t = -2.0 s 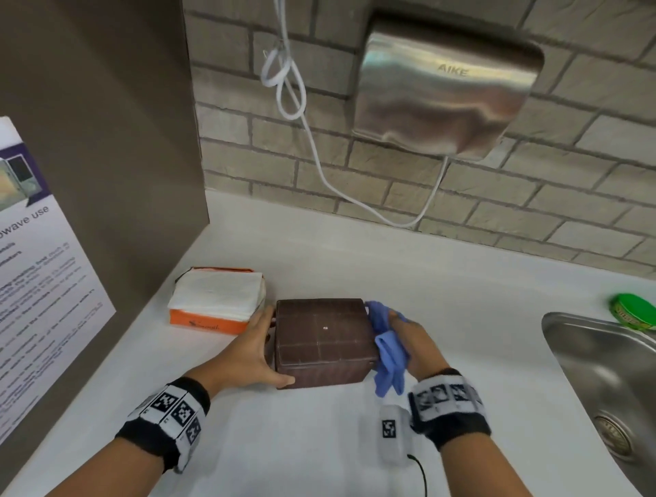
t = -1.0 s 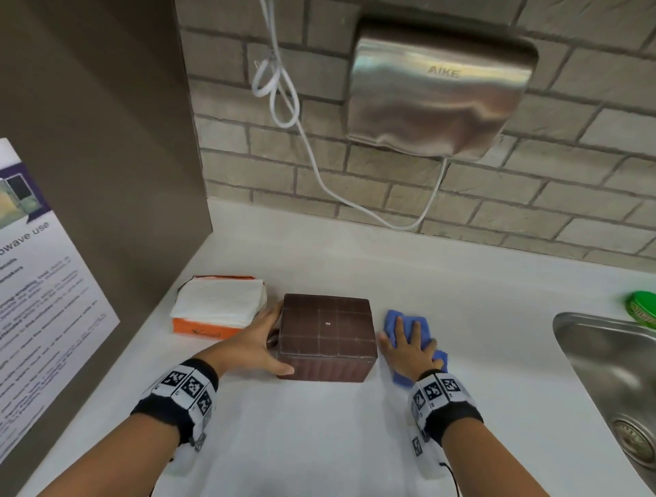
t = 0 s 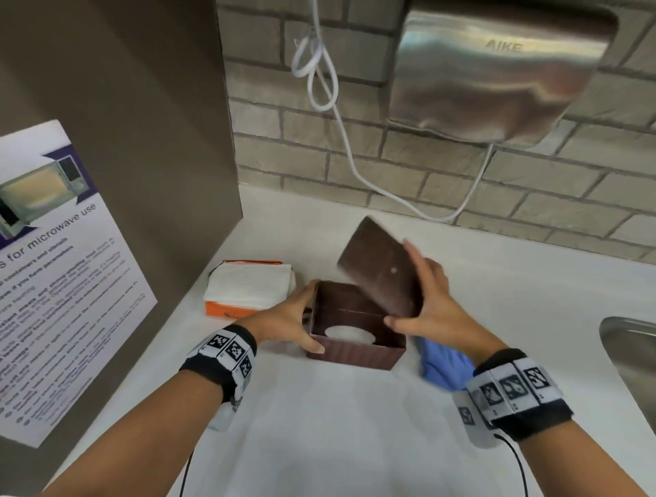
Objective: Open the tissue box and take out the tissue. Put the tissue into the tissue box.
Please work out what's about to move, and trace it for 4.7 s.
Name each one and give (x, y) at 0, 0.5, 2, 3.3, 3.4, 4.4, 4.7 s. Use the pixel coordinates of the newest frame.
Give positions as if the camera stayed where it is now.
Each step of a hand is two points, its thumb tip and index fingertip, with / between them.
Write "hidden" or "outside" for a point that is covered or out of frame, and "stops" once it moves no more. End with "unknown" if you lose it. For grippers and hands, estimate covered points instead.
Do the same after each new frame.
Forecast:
flat brown box lid: (380, 266) (356, 432) (308, 429) stops
stack of white tissues: (249, 285) (249, 285) (266, 280) (239, 260) (244, 246) (359, 312) (355, 313)
left hand: (324, 353)/(323, 282) (324, 349)/(330, 291) (262, 289)/(255, 280) (231, 264)/(231, 242) (233, 246)/(228, 220) (330, 304)/(327, 296) (338, 315)/(322, 290)
right hand: (388, 321)/(403, 242) (385, 395)/(381, 397) (261, 315)/(263, 295) (258, 254)/(266, 246) (272, 241)/(279, 232) (380, 308)/(393, 298) (373, 318)/(388, 300)

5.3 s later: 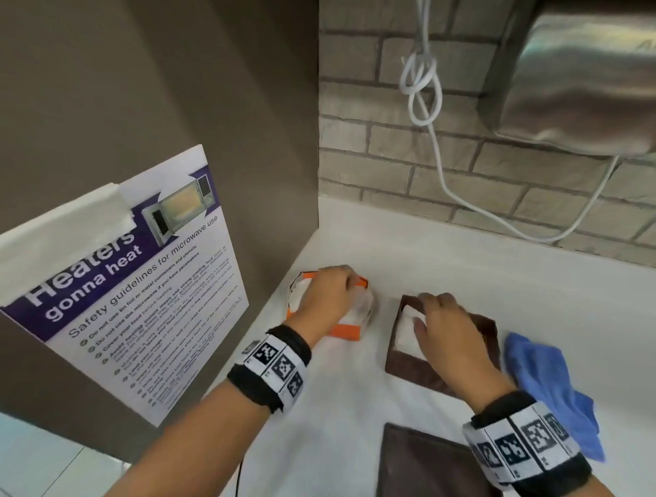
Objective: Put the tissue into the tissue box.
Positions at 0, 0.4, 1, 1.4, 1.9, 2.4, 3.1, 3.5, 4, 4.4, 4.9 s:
stack of white tissues: (420, 336) (434, 313) (434, 313) (434, 313) (434, 313) (434, 313) (434, 313) (434, 313) (434, 313) (434, 313) hidden
stack of white tissues: (348, 307) (344, 297) (351, 292) (334, 301) (331, 303) (333, 301) (328, 268) (328, 253) (326, 249) (355, 267) (428, 305)
orange tissue wrapper: (333, 312) (332, 301) (338, 294) (328, 303) (327, 311) (329, 308) (330, 298) stops
left hand: (350, 282)/(358, 281) (324, 289)/(328, 286) (340, 291)/(332, 294) (333, 320)/(325, 304) (325, 321)/(339, 298) (313, 309)/(327, 288) (314, 274)/(321, 252) (318, 257)/(324, 228) (320, 253)/(316, 222) (349, 263)/(342, 235) (383, 280)/(381, 268)
right hand: (419, 320)/(421, 303) (335, 327)/(330, 316) (340, 317)/(337, 309) (340, 334)/(354, 310) (337, 319)/(344, 281) (340, 314)/(360, 295) (339, 290)/(357, 273) (341, 274)/(356, 255) (343, 268)/(354, 247) (364, 264)/(374, 245) (516, 277)/(451, 274)

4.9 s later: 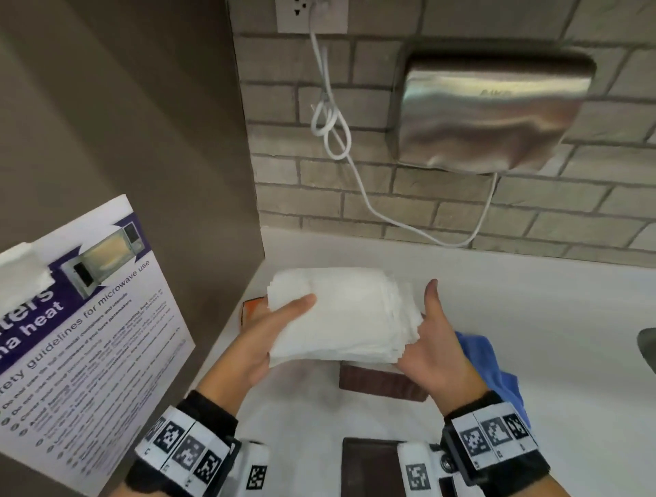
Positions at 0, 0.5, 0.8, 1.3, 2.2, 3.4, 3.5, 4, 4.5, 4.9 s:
stack of white tissues: (343, 315) (353, 324) (353, 323) (364, 355) (376, 354) (379, 361) (378, 361) (382, 368) (377, 362) (374, 370)
left hand: (316, 299)/(316, 288) (331, 321)/(323, 306) (338, 329)/(324, 300) (338, 302)/(364, 314) (348, 319)/(369, 323) (354, 331)/(373, 335) (350, 329)/(369, 334) (337, 319)/(358, 320) (356, 303)/(381, 328) (371, 334)/(363, 292)
right hand: (427, 280)/(376, 285) (425, 288)/(401, 288) (371, 321)/(395, 295) (375, 355)/(385, 325) (389, 334)/(402, 308) (392, 342)/(384, 293) (392, 339)/(391, 304) (405, 359)/(408, 334) (379, 328)/(382, 294) (378, 325)/(372, 321)

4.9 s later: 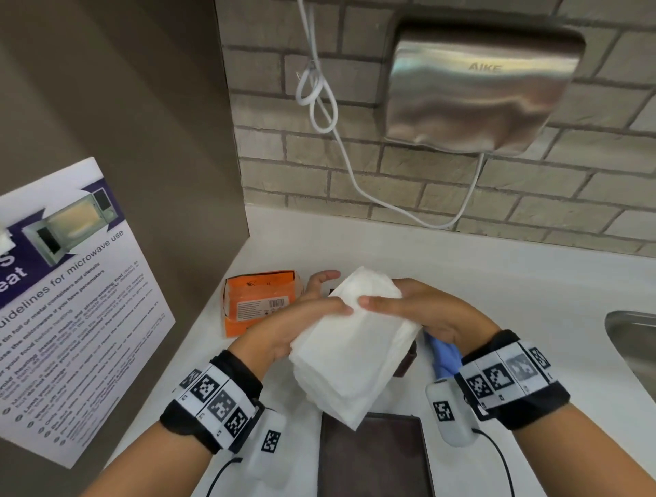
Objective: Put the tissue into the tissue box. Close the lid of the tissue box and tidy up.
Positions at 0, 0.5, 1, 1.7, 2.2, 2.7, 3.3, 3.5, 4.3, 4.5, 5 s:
brown tissue box: (406, 360) (406, 360) (406, 360) (406, 360) (406, 360) (406, 360) (406, 360) (406, 360) (406, 360) (406, 360) (381, 340)
flat brown box lid: (374, 458) (374, 458) (374, 458) (374, 458) (374, 458) (374, 458) (374, 458) (374, 458) (372, 458) (374, 462) (376, 326)
stack of white tissues: (354, 344) (369, 309) (360, 322) (373, 295) (374, 310) (370, 319) (376, 323) (371, 324) (369, 322) (369, 322) hidden
left hand: (352, 309)/(346, 269) (339, 287)/(335, 282) (330, 278)/(331, 284) (352, 279)/(332, 262) (348, 292)/(345, 281) (341, 320)/(339, 302) (338, 324)/(362, 303) (337, 330)/(352, 309) (339, 393)/(349, 369) outside/(353, 452) (333, 292)/(331, 289)
right hand: (359, 300)/(353, 297) (391, 276)/(389, 272) (388, 286)/(396, 280) (400, 275)/(415, 264) (404, 295)/(414, 282) (402, 316)/(399, 304) (402, 324)/(384, 301) (398, 330)/(380, 309) outside outside (414, 309)/(420, 291)

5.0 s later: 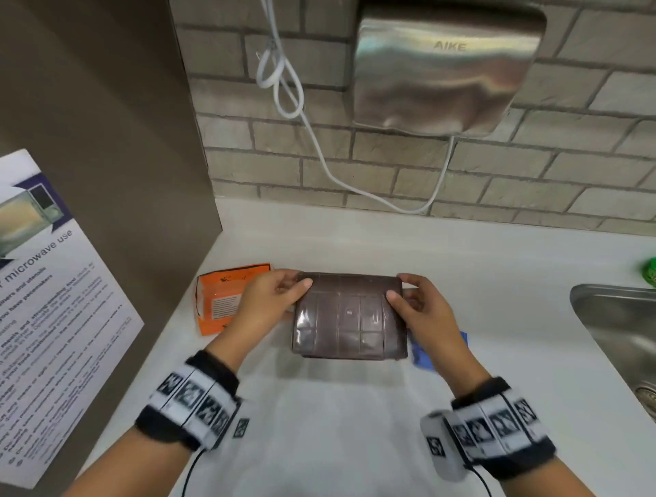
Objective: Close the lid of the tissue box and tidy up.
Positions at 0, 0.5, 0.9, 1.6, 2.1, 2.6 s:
brown tissue box: (346, 326) (345, 328) (346, 328) (353, 319) (350, 319) (341, 310)
flat brown box lid: (350, 316) (345, 305) (346, 308) (357, 335) hidden hidden
left hand: (308, 283)/(307, 280) (313, 273)/(308, 264) (306, 284)/(311, 280) (345, 303)/(328, 275) (345, 401)/(332, 294) (320, 306)/(315, 279)
right hand: (389, 295)/(395, 277) (381, 286)/(388, 283) (373, 292)/(380, 282) (416, 283)/(380, 287) (391, 305)/(367, 304) (375, 306)/(361, 293)

